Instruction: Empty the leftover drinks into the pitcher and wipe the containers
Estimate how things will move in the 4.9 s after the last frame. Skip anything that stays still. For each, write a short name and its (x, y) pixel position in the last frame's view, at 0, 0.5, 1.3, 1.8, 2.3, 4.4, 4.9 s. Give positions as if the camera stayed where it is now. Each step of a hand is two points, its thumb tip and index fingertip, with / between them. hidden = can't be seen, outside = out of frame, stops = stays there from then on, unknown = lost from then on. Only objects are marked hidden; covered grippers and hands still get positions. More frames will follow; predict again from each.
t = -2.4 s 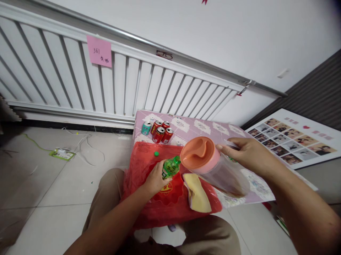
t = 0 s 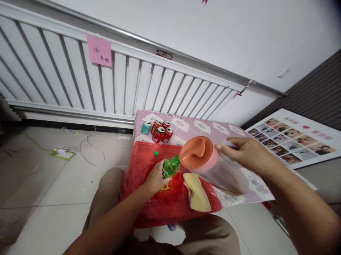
clear pitcher with orange lid: (214, 166) (214, 166) (214, 166) (214, 166) (214, 166) (202, 147) (195, 146)
right hand: (213, 146)/(231, 154) (213, 146)/(231, 153) (213, 146)/(232, 154) (212, 146)/(232, 153) (212, 146)/(231, 154) (222, 146)/(218, 154) (209, 150)/(205, 156)

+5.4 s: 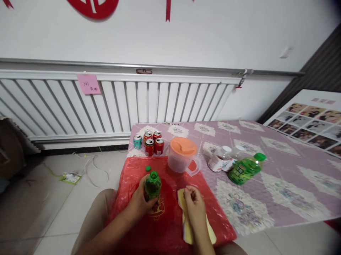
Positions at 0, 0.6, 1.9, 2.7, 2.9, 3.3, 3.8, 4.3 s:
green bottle cap: (148, 169) (148, 169) (152, 169) (155, 172) (155, 171) (155, 172) stops
left hand: (156, 197)/(150, 175) (136, 175)/(137, 166) (149, 175)/(156, 169) (151, 179)/(160, 173) (149, 179)/(159, 165) (154, 186)/(155, 169) (155, 186)/(154, 173) (155, 187)/(154, 174)
right hand: (186, 188)/(186, 189) (180, 190)/(182, 192) (180, 191)/(185, 187) (165, 178)/(167, 170) (151, 175)/(152, 166) (151, 174)/(150, 165) (150, 176)/(146, 168) (150, 179)/(144, 178)

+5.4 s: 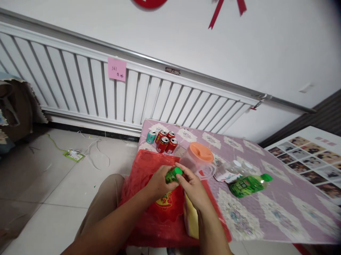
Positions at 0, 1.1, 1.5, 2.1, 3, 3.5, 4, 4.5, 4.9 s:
small green tea bottle: (170, 178) (170, 180) (170, 179) (169, 182) (171, 188) (172, 186) (168, 187) (170, 185) (170, 185)
yellow cleaning cloth: (192, 217) (192, 217) (192, 217) (192, 217) (209, 209) (243, 202) (195, 164) (199, 185) (210, 185)
left hand: (176, 183)/(175, 171) (176, 184)/(175, 171) (175, 182)/(175, 171) (175, 184)/(174, 171) (174, 184)/(173, 170) (175, 184)/(175, 172) (174, 184)/(174, 173) (176, 185)/(174, 171) (167, 189)/(171, 165)
right hand: (177, 174)/(175, 164) (189, 174)/(183, 170) (177, 173)/(176, 166) (200, 178)/(200, 171) (197, 213)/(198, 199) (224, 204)/(224, 194) (185, 180)/(178, 164) (184, 188)/(183, 178) (193, 188)/(194, 179)

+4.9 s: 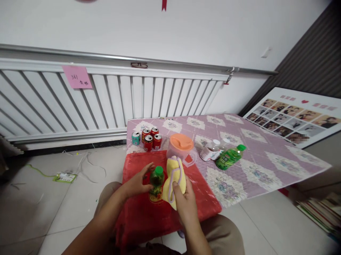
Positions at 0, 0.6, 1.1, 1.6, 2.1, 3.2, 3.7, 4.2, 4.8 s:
small green tea bottle: (156, 183) (155, 182) (154, 179) (153, 181) (154, 182) (149, 182) (154, 181) (149, 176) (153, 180)
green bottle cap: (159, 170) (158, 169) (158, 169) (158, 170) (157, 168) hidden (156, 167) (154, 165) (156, 169)
yellow cleaning cloth: (174, 182) (169, 184) (163, 183) (163, 181) (169, 183) (150, 163) (164, 188) (153, 185) (163, 185)
left hand: (154, 187)/(155, 164) (155, 189)/(152, 164) (159, 186)/(152, 166) (159, 189)/(159, 170) (153, 188)/(150, 163) (157, 185)/(156, 170) (155, 185)/(149, 164) (155, 183)/(152, 166) (157, 188)/(154, 166)
right hand: (174, 181)/(176, 171) (170, 182)/(171, 176) (163, 185)/(168, 175) (165, 183)/(171, 170) (171, 181)/(173, 175) (159, 178)/(156, 161) (168, 189)/(171, 178) (163, 198)/(154, 184) (167, 188)/(170, 174)

